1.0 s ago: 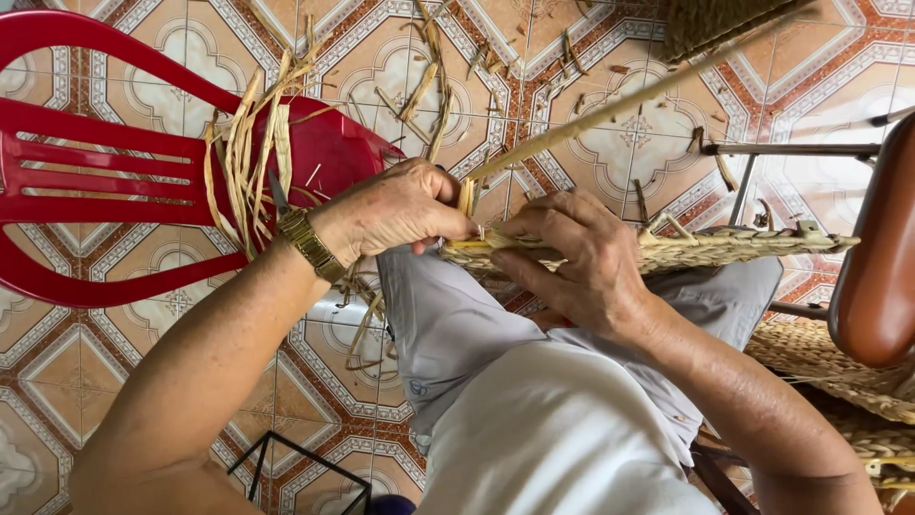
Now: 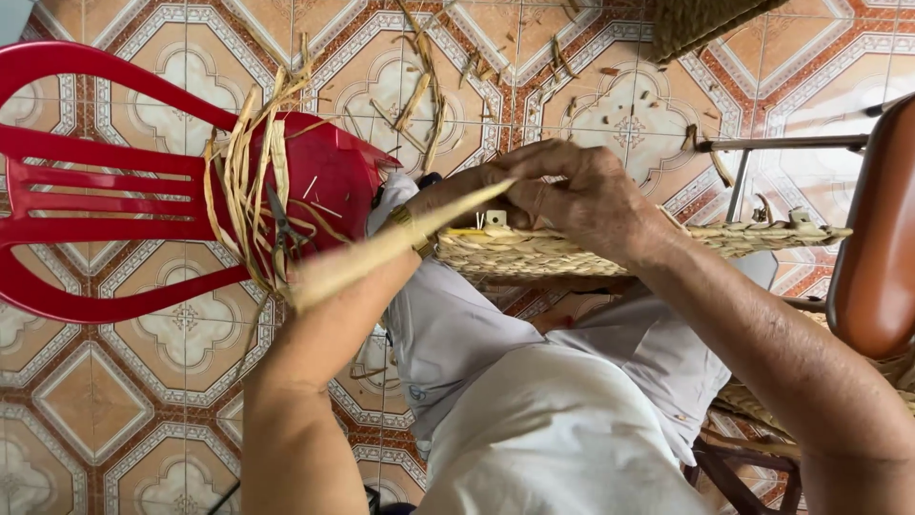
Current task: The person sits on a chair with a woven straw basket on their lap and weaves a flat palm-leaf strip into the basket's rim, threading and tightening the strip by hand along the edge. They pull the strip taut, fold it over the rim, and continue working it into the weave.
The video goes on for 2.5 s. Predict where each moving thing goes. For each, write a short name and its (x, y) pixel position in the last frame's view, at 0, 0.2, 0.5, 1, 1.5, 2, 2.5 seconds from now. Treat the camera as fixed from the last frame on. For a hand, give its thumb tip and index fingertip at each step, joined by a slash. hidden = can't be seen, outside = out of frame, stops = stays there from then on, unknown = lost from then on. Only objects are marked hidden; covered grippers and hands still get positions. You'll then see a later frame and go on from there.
flat palm-leaf strip: (405, 237) (538, 139) (598, 98) (685, 111) (746, 154) (551, 396) (420, 374)
woven straw basket panel: (629, 250) (632, 251) (633, 253) (642, 256) (641, 256) (644, 267) (651, 271)
left hand: (518, 198)/(527, 211) (507, 221)/(512, 219) (490, 193)/(479, 192) (535, 221)/(539, 206) (544, 246)/(535, 233) (552, 268)/(497, 250) (468, 256)/(477, 249)
right hand: (512, 192)/(500, 186) (533, 180)/(534, 183) (535, 166)/(549, 139) (513, 252)/(538, 187) (514, 237)/(530, 212) (507, 231)/(507, 213) (507, 244)/(513, 220)

